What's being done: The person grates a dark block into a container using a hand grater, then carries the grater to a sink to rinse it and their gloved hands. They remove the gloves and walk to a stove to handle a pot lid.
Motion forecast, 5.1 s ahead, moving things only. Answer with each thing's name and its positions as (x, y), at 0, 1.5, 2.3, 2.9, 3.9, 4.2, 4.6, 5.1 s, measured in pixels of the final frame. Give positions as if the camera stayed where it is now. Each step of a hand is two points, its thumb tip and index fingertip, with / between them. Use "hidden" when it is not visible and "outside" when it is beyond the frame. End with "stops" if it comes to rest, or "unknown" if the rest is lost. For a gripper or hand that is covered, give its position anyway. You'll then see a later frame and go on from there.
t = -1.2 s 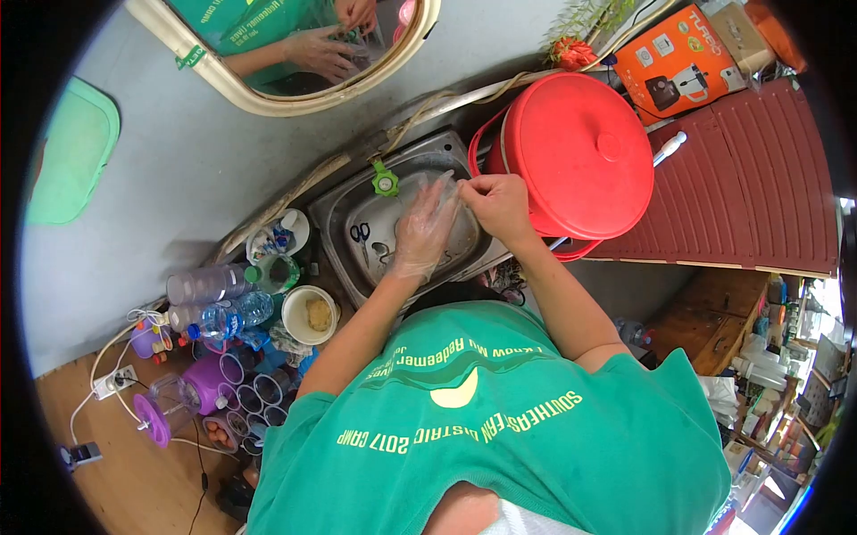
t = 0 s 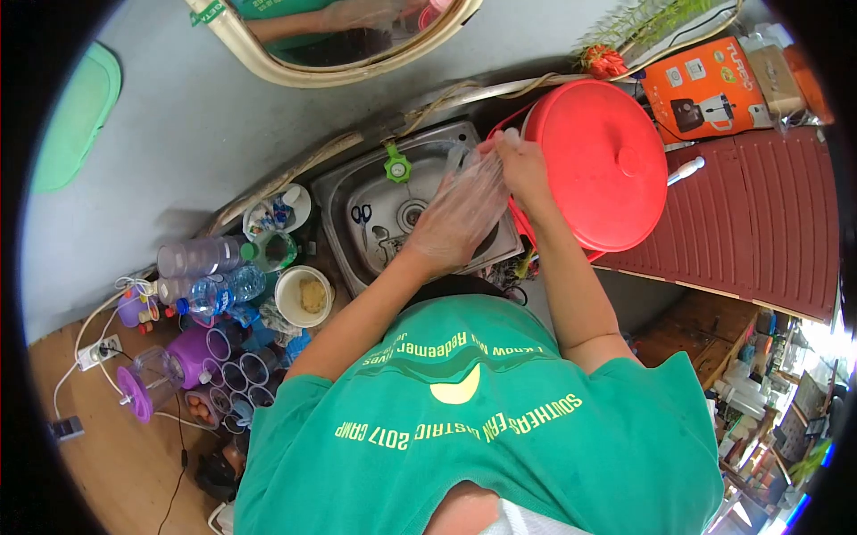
clear plastic glove: (462, 207) (551, 198) (543, 189) (691, 361) (718, 392) (729, 381) (748, 353) (782, 279)
left hand: (486, 222)/(507, 184) (428, 190)/(440, 192) (388, 150)/(392, 151) (418, 187)/(428, 153) (722, 385)/(722, 381) (741, 373)/(740, 372) (754, 347)/(751, 347) (782, 280)/(778, 279)
right hand: (495, 135)/(482, 149) (602, 154)/(583, 154) (602, 155)/(580, 151) (711, 371)/(699, 360) (718, 405)/(718, 396) (720, 391)/(718, 393) (748, 355)/(748, 350) (782, 283)/(783, 280)

